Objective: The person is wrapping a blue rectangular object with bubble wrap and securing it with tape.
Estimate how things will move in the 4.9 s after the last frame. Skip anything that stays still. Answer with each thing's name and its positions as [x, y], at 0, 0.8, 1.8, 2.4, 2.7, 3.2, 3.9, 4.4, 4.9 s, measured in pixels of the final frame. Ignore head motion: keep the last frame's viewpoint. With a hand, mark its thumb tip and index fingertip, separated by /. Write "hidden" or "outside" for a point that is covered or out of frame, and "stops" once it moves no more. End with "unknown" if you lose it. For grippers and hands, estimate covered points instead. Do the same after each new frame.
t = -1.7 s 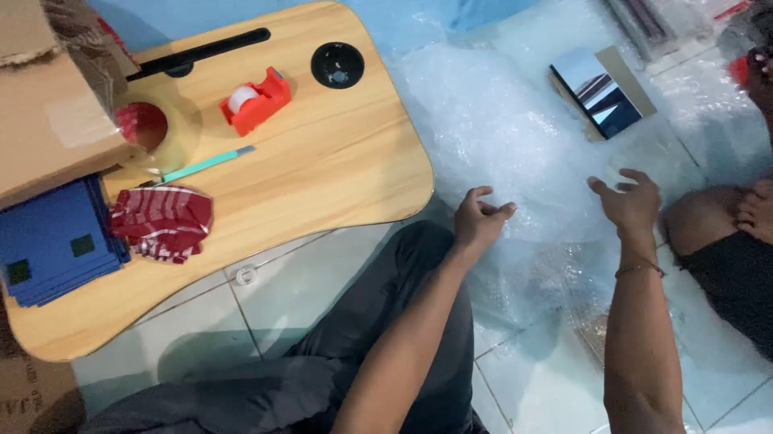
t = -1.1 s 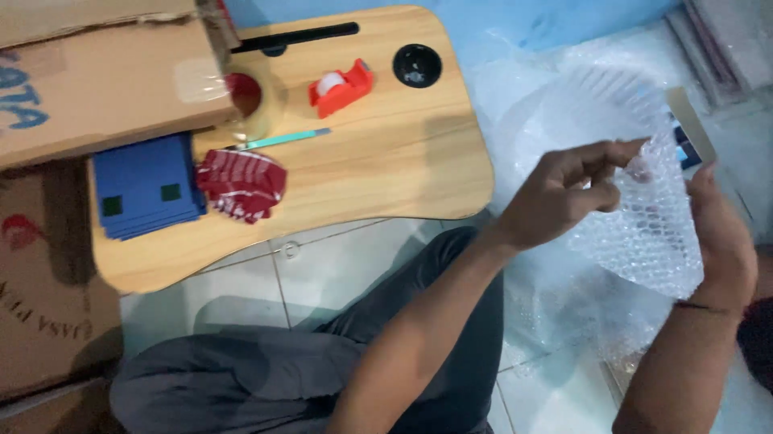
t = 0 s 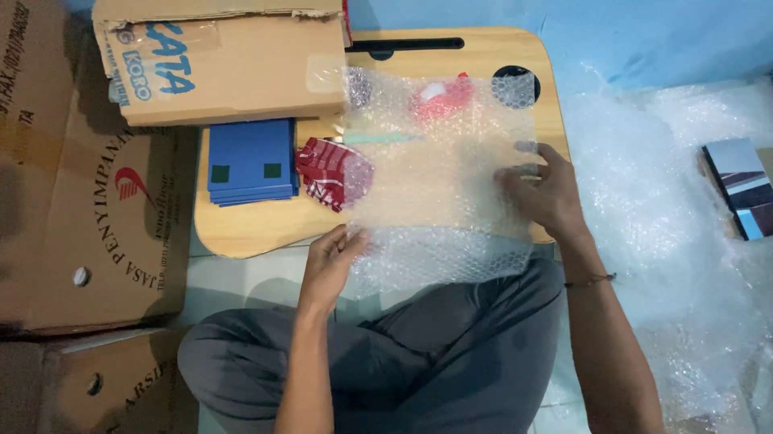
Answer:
clear bubble wrap sheet: [437, 181] [455, 236] [479, 220] [488, 179] [495, 167] [494, 165] [488, 162] stops
red tape dispenser: [441, 98] [444, 95] [456, 45] stops
blue-backed rectangular mirror: [251, 154] [251, 154] [251, 154] [251, 154] [251, 154] [251, 154] [261, 150] [248, 163] [230, 199]
left hand: [367, 238]/[366, 239] [376, 275]/[375, 278] [412, 264]/[398, 277] [469, 223]/[467, 188] [472, 216]/[465, 182] [443, 209]/[428, 176] [304, 165]/[229, 148] [281, 183]/[215, 168] [258, 247]/[185, 223]
right hand: [509, 178]/[518, 147] [464, 107]/[448, 77] [495, 227]/[501, 179] [500, 183]/[516, 146] [500, 186]/[506, 163] [505, 178]/[509, 159] [298, 162]/[298, 151] [283, 137]/[307, 133] [265, 173]/[286, 154]

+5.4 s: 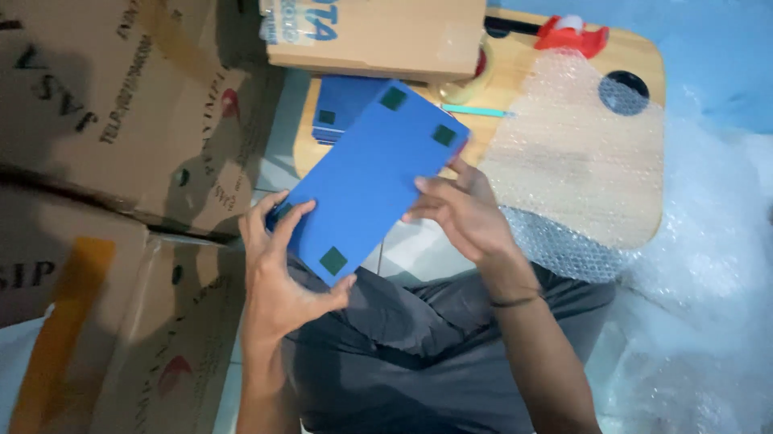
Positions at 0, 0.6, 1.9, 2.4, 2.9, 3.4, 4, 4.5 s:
blue-backed rectangular mirror: [368, 181] [588, 188] [617, 173] [618, 184] [635, 157] [580, 178] [572, 177] [569, 187]
left hand: [353, 278]/[314, 203] [471, 235]/[519, 165] [526, 201]/[548, 147] [542, 186]/[562, 139] [539, 129]/[522, 131] [505, 156]/[504, 147] [503, 150]/[498, 126] [438, 160]/[434, 132]
right hand: [416, 177]/[424, 165] [674, 215]/[641, 229] [694, 222]/[668, 222] [640, 233]/[659, 217] [670, 198]/[684, 186] [630, 207]/[641, 206] [622, 201]/[654, 196] [630, 210]/[660, 185]

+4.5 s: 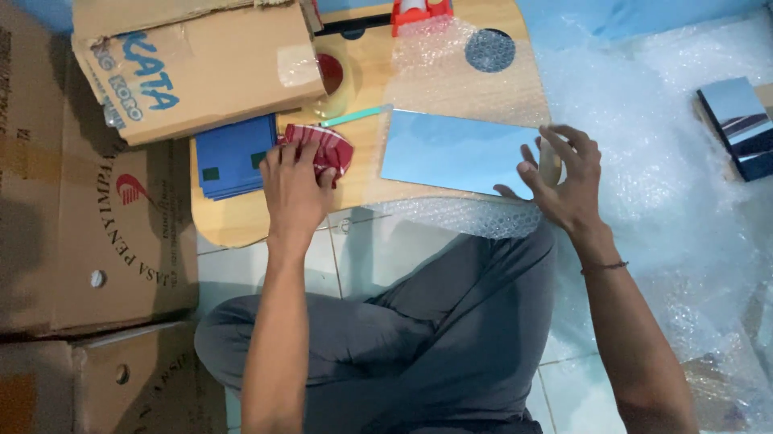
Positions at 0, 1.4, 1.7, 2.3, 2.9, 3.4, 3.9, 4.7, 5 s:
red and white striped cloth: [319, 151] [426, 125] [516, 154] [465, 132] [526, 170] [432, 159] [398, 143] [421, 163] [418, 142]
left hand: [333, 172]/[319, 148] [420, 150]/[431, 133] [511, 174]/[522, 160] [459, 155]/[466, 138] [515, 174]/[519, 182] [431, 172]/[432, 171] [395, 154]/[401, 147] [422, 175]/[420, 175] [416, 151]/[415, 153]
right hand: [513, 162]/[539, 126] [497, 203]/[539, 123] [499, 205]/[543, 118] [521, 210]/[539, 117] [523, 206]/[545, 110] [522, 205]/[538, 115] [528, 213]/[529, 119] [513, 209]/[530, 124] [513, 210]/[529, 124]

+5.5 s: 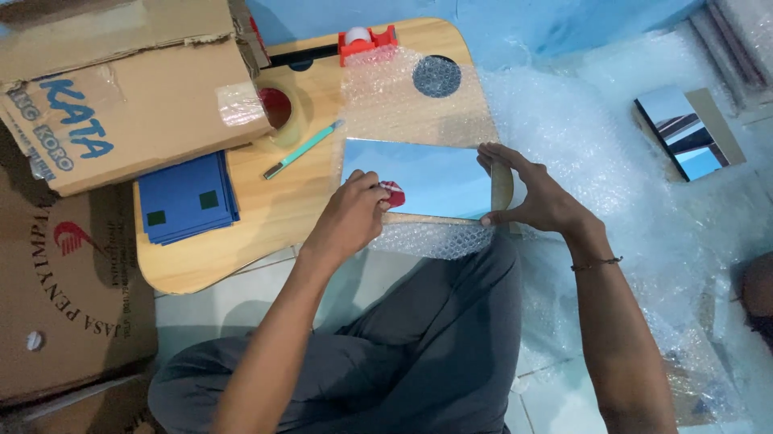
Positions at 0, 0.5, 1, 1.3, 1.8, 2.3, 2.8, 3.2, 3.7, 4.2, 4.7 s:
red and white striped cloth: [388, 194] [406, 161] [465, 189] [414, 181] [402, 189] [483, 194] [483, 194] [484, 191] [489, 199] [484, 156] [464, 173]
left hand: [383, 203]/[385, 207] [406, 174]/[408, 168] [461, 194]/[465, 192] [410, 191]/[417, 184] [407, 204]/[408, 193] [477, 200]/[485, 191] [473, 203]/[483, 200] [475, 201]/[485, 199] [476, 199]/[478, 208] [478, 158]/[480, 160] [459, 180]/[463, 177]
right hand: [483, 225]/[489, 143] [482, 227]/[488, 146] [482, 227]/[490, 144] [480, 228]/[490, 145] [478, 230]/[488, 149] [488, 225]/[495, 146] [489, 224]/[506, 174] [489, 227]/[507, 182] [487, 226]/[505, 179] [488, 214]/[506, 182] [493, 202]/[510, 182]

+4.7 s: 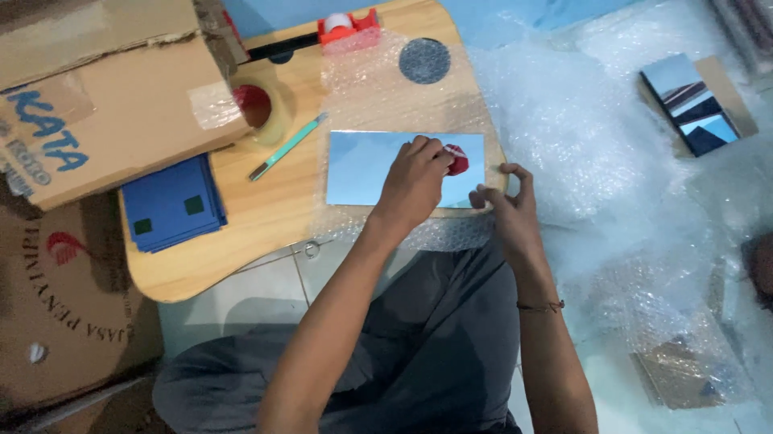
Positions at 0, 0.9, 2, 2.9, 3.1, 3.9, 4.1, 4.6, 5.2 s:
red and white striped cloth: [452, 160] [374, 168] [458, 138] [386, 128] [423, 141] [486, 178] [480, 179] [475, 177] [450, 165]
left hand: [447, 168]/[451, 164] [377, 199]/[379, 169] [431, 157]/[449, 148] [375, 153]/[380, 141] [408, 163]/[420, 151] [471, 184]/[489, 166] [462, 189]/[485, 176] [464, 186]/[476, 182] [437, 170]/[448, 160]
right hand: [483, 189]/[502, 166] [483, 180]/[514, 160] [478, 181]/[510, 157] [483, 184]/[513, 159] [491, 182]/[511, 156] [499, 169]/[509, 156] [491, 175]/[507, 160] [480, 160]/[506, 154] [447, 197]/[502, 133]

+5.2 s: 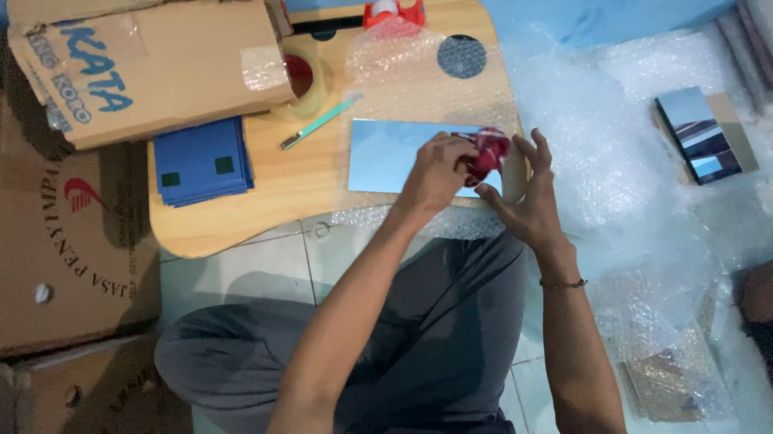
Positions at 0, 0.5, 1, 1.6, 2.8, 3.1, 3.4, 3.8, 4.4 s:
clear bubble wrap sheet: [429, 129] [429, 129] [429, 129] [433, 110] [432, 112] [433, 110] [432, 113] [425, 103] [425, 103]
red tape dispenser: [394, 14] [394, 14] [394, 14] [394, 14] [394, 14] [394, 14] [394, 14] [401, 8] [401, 38]
red and white striped cloth: [483, 154] [352, 133] [293, 154] [282, 163] stops
left hand: [465, 161]/[477, 153] [343, 148]/[352, 136] [339, 178]/[323, 161] [388, 187]/[385, 184] [396, 188]/[393, 176] [409, 187]/[402, 176] [409, 170]/[403, 162] [388, 32]/[393, 7] [386, 47]/[394, 16]
right hand: [474, 187]/[535, 130] [474, 183]/[528, 126] [449, 248]/[467, 212] [489, 191]/[487, 185] [451, 203]/[456, 170] [450, 201]/[457, 171] [451, 191]/[458, 158] [434, 168]/[443, 127] [434, 165]/[438, 132]

